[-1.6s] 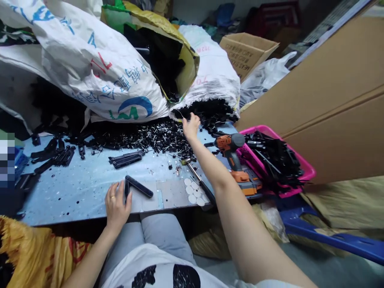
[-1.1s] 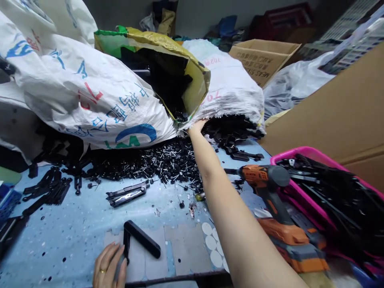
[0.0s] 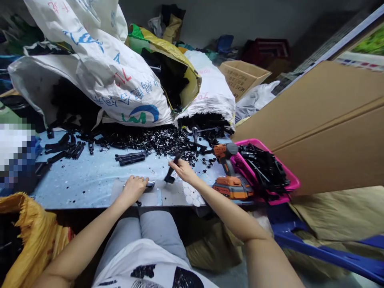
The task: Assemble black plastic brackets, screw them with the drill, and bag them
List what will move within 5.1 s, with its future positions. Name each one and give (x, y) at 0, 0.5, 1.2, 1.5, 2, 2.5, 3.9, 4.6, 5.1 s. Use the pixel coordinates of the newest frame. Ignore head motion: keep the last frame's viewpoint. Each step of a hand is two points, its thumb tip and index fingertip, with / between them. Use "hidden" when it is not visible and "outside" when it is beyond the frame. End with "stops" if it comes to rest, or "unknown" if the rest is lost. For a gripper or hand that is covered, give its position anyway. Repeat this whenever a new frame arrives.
black plastic bracket base: (147, 185) (137, 190) (139, 190) (137, 192) (136, 192) (138, 187) (142, 189) stops
long black plastic arm: (172, 169) (168, 196) (162, 197) (156, 196) (155, 192) (155, 199) (172, 195) stops
left hand: (146, 185)/(149, 181) (147, 191)/(149, 186) (155, 197)/(153, 185) (154, 201)/(149, 185) (152, 196)/(148, 185) (165, 186)/(164, 177) (129, 181)/(129, 183) (132, 193)/(129, 185) (139, 198)/(137, 201)
right hand: (169, 163)/(169, 165) (173, 196)/(171, 189) (161, 200)/(163, 195) (158, 199)/(160, 194) (158, 193)/(161, 190) (166, 193)/(168, 190) (160, 189)/(158, 191) (132, 196)/(125, 186) (133, 195)/(127, 186)

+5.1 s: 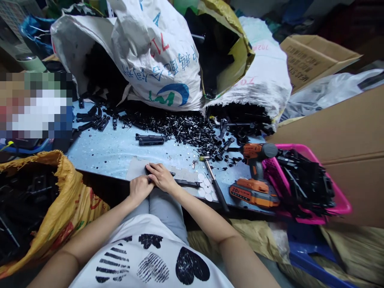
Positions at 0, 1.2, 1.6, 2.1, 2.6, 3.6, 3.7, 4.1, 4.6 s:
black plastic bracket base: (160, 171) (168, 191) (174, 198) (156, 143) (151, 145) stops
long black plastic arm: (187, 183) (182, 197) hidden hidden hidden hidden hidden hidden hidden
black plastic bracket base: hidden hidden hidden hidden (221, 95) (169, 169) (169, 169) (169, 170) (166, 180)
left hand: (154, 179)/(152, 181) (169, 186)/(163, 185) (166, 210)/(177, 180) (157, 137)/(155, 127) (117, 124)/(114, 122) (161, 163)/(161, 154) (162, 164)/(163, 154) (161, 164)/(164, 154) (157, 173)/(168, 171)
right hand: (149, 174)/(145, 165) (185, 201)/(192, 192) (174, 170)/(165, 159) (214, 85)/(218, 85) (229, 103)/(225, 105) (170, 160)/(166, 152) (169, 160)/(165, 151) (166, 168)/(165, 153) (217, 132)/(214, 130)

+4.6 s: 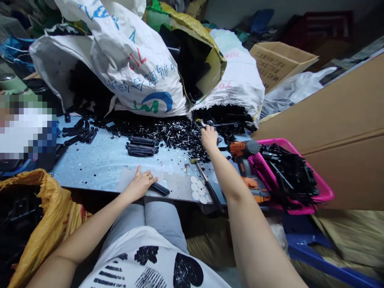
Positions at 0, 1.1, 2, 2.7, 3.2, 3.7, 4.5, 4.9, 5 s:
black plastic bracket base: (158, 188) (143, 179) (149, 178) (150, 178) (150, 178) (149, 177) (156, 209) (166, 225) (166, 200)
long black plastic arm: (203, 126) (161, 187) (164, 184) (168, 185) (168, 185) (168, 185) (168, 213) hidden hidden
left hand: (147, 183)/(159, 178) (161, 195)/(159, 176) (115, 137)/(115, 138) (137, 174)/(134, 177) (141, 176)/(140, 170) (143, 187)/(140, 190) (154, 201)/(151, 201) (150, 231)/(165, 203) (159, 212)/(162, 186)
right hand: (202, 135)/(199, 134) (164, 192)/(169, 188) (168, 175)/(170, 173) (166, 163)/(166, 163) (164, 182)/(161, 178) (137, 184)/(132, 177) (175, 212)/(179, 205) (167, 193)/(154, 181) (158, 167)/(155, 158)

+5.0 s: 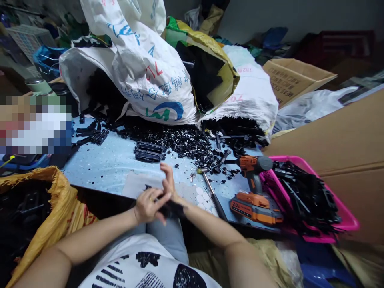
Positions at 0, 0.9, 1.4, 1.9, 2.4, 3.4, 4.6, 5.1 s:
black plastic bracket base: (170, 209) (150, 167) stops
black plastic bracket base: hidden (197, 130) (172, 186) (164, 182) (162, 180) (151, 185) (154, 188) (154, 188)
long black plastic arm: hidden hidden hidden hidden hidden (207, 154) (173, 198) (173, 198)
left hand: (163, 221)/(168, 195) (123, 134)/(126, 130) (123, 130)/(124, 132) unknown
right hand: (165, 175)/(162, 165) (198, 140)/(201, 136) (179, 198)/(169, 189) (163, 177)/(160, 164) (158, 182)/(159, 166) (207, 165)/(209, 161) (181, 177)/(183, 176) (188, 150)/(189, 148)

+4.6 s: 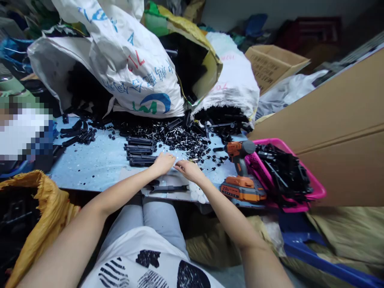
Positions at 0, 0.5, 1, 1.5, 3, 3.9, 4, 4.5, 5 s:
black plastic bracket base: (150, 182) (150, 182) (144, 182) (145, 183) (146, 184) (152, 190) (153, 202) (173, 221) (136, 171)
long black plastic arm: (170, 189) (170, 189) (170, 189) (170, 189) (162, 189) (164, 193) (168, 205) hidden hidden
left hand: (171, 165)/(173, 164) (141, 167)/(140, 167) (127, 173)/(125, 177) (128, 176)/(126, 180) (155, 192)/(153, 180) (154, 183)/(145, 183) (155, 193)/(148, 195) (167, 243)/(174, 201) (143, 180)/(147, 164)
right hand: (174, 169)/(176, 168) (179, 142)/(180, 140) (167, 164)/(168, 162) (160, 180)/(159, 179) (162, 192)/(157, 181) (167, 197)/(177, 193) (173, 209)/(179, 203) (150, 193)/(149, 181) (150, 140)/(154, 135)

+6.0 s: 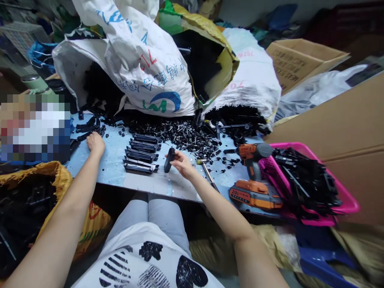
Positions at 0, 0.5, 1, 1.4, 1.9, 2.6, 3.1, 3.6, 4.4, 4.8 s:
black plastic bracket base: (169, 160) (177, 180) (172, 180) (172, 177) (203, 178) outside (256, 183) (159, 165) (168, 177) (171, 177)
short black plastic link: hidden (160, 187) (160, 172) (161, 174) (149, 184) hidden hidden hidden hidden hidden
short black plastic link: hidden hidden hidden hidden hidden hidden hidden hidden (135, 156) (156, 172)
left hand: (98, 140)/(97, 137) (152, 181)/(155, 177) (164, 174)/(166, 165) (163, 171)/(165, 164) (158, 186)/(149, 191) (172, 184)/(172, 177) (125, 142)/(121, 137) (96, 135)/(95, 133) (137, 156)/(137, 152) (157, 173)/(160, 164)
right hand: (171, 162)/(172, 155) (178, 186)/(176, 174) (169, 170)/(166, 161) (170, 175)/(168, 161) (190, 184)/(190, 172) (370, 204)/outside unknown

